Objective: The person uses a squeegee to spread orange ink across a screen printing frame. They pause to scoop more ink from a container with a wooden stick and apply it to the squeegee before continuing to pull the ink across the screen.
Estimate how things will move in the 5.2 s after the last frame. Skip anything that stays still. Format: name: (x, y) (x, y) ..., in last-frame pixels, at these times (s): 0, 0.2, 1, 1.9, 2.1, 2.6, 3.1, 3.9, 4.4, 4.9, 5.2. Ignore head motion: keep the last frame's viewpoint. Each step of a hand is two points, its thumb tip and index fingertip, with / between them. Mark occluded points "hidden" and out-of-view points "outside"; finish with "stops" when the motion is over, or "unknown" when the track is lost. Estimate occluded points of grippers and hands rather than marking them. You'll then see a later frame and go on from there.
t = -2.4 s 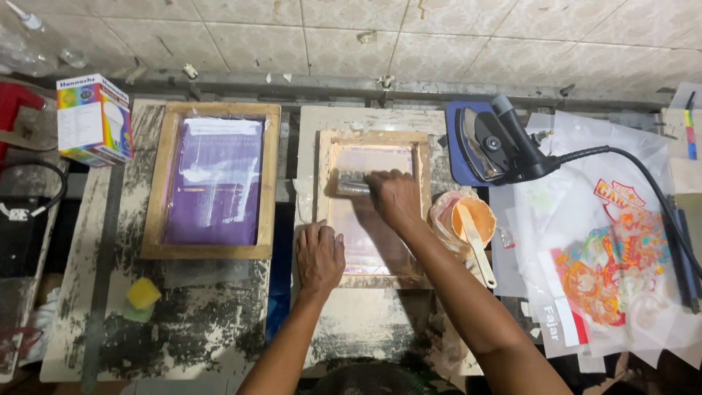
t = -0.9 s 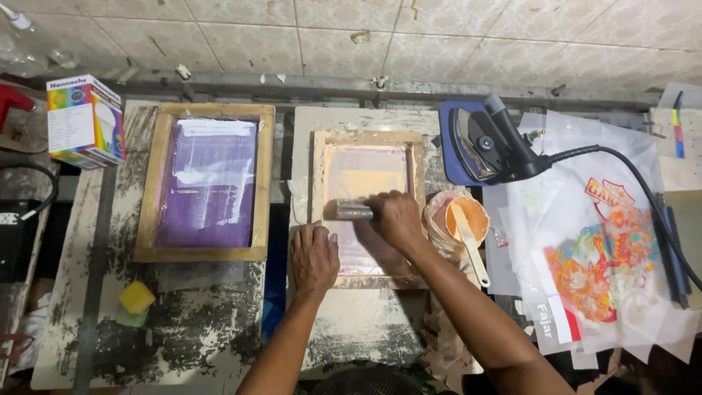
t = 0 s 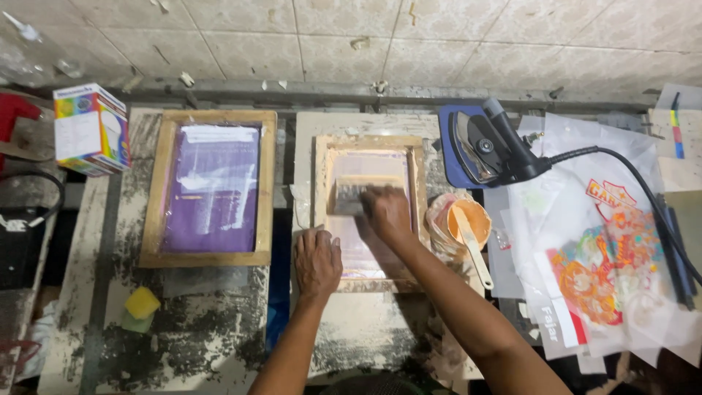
small metal-handled squeegee: (359, 197) (360, 220) (362, 184) (361, 224) (361, 184) (363, 170) (363, 203) (365, 189) (366, 187) (368, 170) (361, 217)
right hand: (365, 206)/(364, 204) (373, 231)/(370, 223) (376, 193)/(371, 186) (380, 235)/(375, 223) (376, 195)/(372, 188) (377, 180)/(375, 175) (376, 212)/(373, 206) (379, 202)/(376, 194) (378, 198)/(373, 192) (382, 178)/(381, 174) (374, 230)/(373, 223)

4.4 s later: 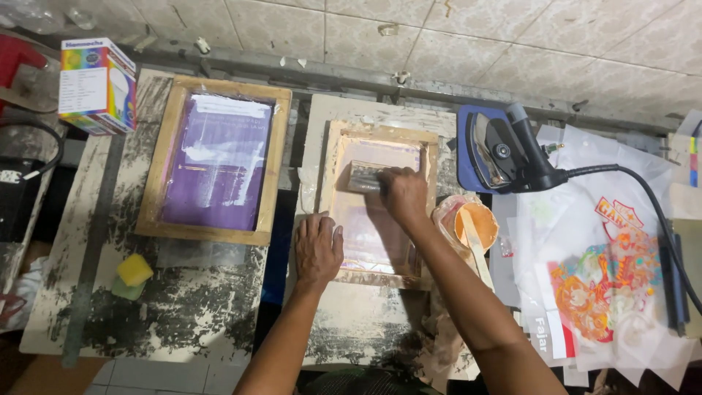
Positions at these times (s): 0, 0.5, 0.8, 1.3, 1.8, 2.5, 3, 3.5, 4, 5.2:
small metal-handled squeegee: (373, 179) (376, 162) (364, 209) (369, 198) (371, 173) (365, 202) (365, 179) (367, 179) (373, 160) (368, 173)
right hand: (384, 192)/(380, 185) (390, 171)/(390, 167) (376, 223)/(376, 216) (375, 206)/(373, 205) (385, 186)/(382, 178) (372, 211)/(370, 209) (378, 192)/(374, 184) (377, 191)/(375, 188) (386, 173)/(383, 163) (380, 185)/(377, 179)

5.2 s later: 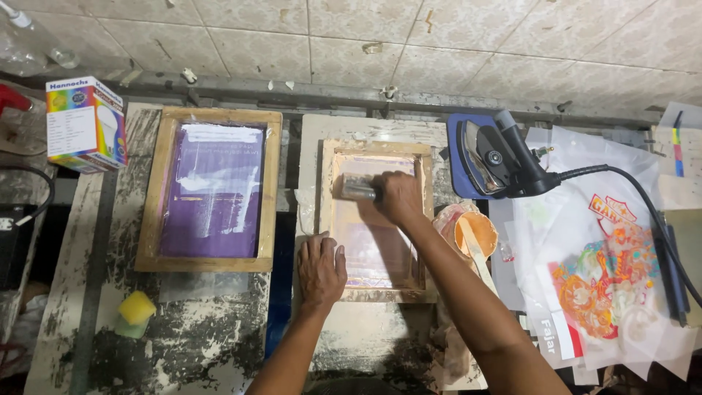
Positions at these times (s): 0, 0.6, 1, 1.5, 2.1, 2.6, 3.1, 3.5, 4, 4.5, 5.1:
small metal-handled squeegee: (366, 188) (363, 211) (372, 177) (372, 197) (371, 168) (371, 213) (372, 212) (368, 206) (369, 198) (377, 227) (377, 225)
right hand: (379, 198)/(376, 193) (374, 223)/(371, 220) (385, 190)/(385, 182) (382, 206)/(380, 202) (382, 180)/(381, 171) (384, 227)/(383, 217) (380, 224)/(378, 213) (381, 218)/(376, 212) (378, 212)/(376, 205) (385, 245)/(383, 228) (385, 246)/(383, 227)

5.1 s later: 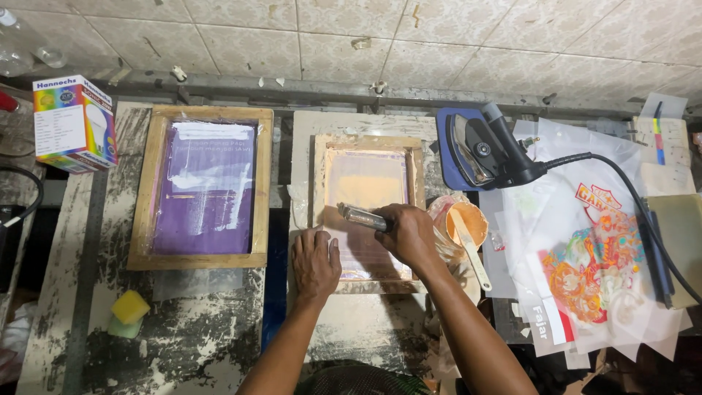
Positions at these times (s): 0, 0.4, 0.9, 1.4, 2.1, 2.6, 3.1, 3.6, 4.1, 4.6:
small metal-handled squeegee: (369, 218) (367, 217) (370, 171) (361, 179) (357, 221) (360, 197) (359, 191) (362, 172) (365, 196) (364, 193)
right hand: (378, 238)/(375, 220) (377, 234)/(377, 222) (385, 188)/(386, 181) (380, 188)/(375, 182) (367, 229)/(367, 225) (374, 210)/(370, 202) (369, 197)/(367, 195) (375, 181)/(373, 174) (376, 207)/(373, 200) (375, 206)/(377, 200)

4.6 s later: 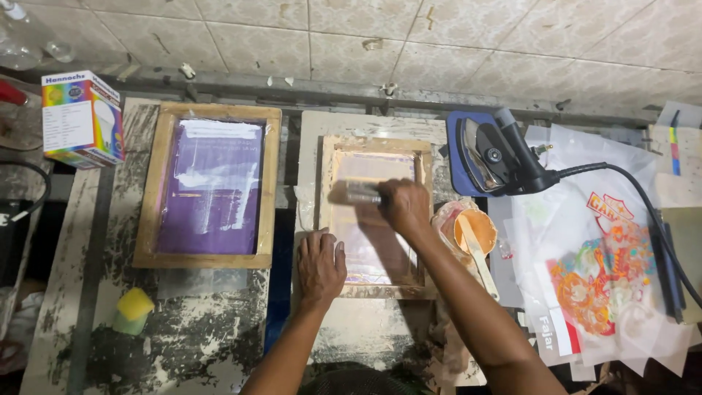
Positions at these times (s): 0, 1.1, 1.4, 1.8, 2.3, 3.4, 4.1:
small metal-handled squeegee: (371, 193) (373, 193) (371, 184) (375, 199) (373, 199) (371, 218) (370, 222)
right hand: (381, 207)/(383, 201) (385, 207)/(388, 203) (385, 193)/(382, 187) (384, 212)/(385, 205) (383, 212)/(385, 205) (386, 231)/(384, 222) (385, 236)/(383, 225)

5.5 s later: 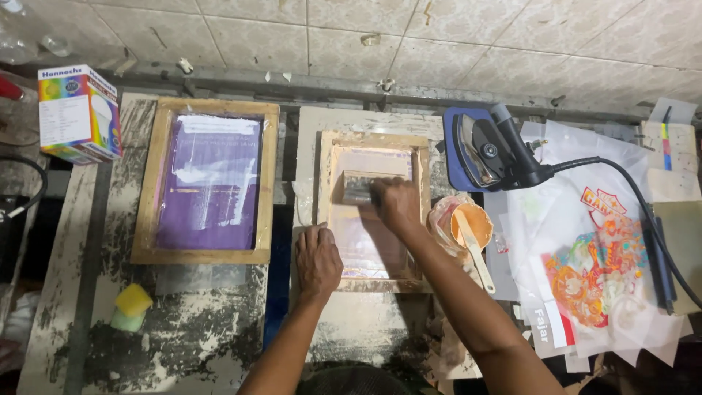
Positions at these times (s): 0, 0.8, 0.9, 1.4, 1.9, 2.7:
small metal-handled squeegee: (365, 188) (363, 218) (365, 225) (366, 219) (362, 206) (368, 198)
right hand: (375, 198)/(377, 196) (377, 235)/(375, 226) (382, 238)/(384, 228) (379, 230)/(379, 226) (377, 218)/(374, 213) (386, 194)/(375, 191)

